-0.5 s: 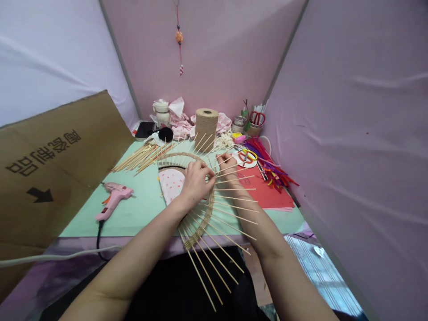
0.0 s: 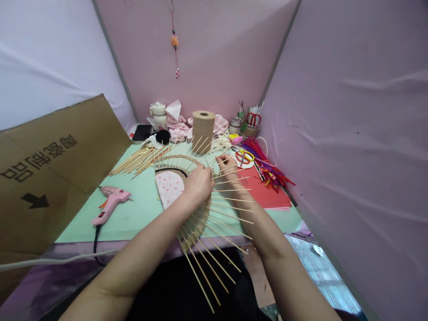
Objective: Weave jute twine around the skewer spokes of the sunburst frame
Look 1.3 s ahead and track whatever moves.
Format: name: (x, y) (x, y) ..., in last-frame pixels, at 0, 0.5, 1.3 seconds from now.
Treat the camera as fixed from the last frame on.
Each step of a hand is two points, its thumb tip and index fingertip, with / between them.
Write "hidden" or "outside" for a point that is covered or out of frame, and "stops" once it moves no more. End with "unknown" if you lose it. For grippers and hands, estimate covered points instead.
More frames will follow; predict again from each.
jute twine strand: (215, 168) (221, 177) (221, 174)
right hand: (216, 156)/(217, 160) (235, 166)/(237, 169) (234, 151)/(235, 154)

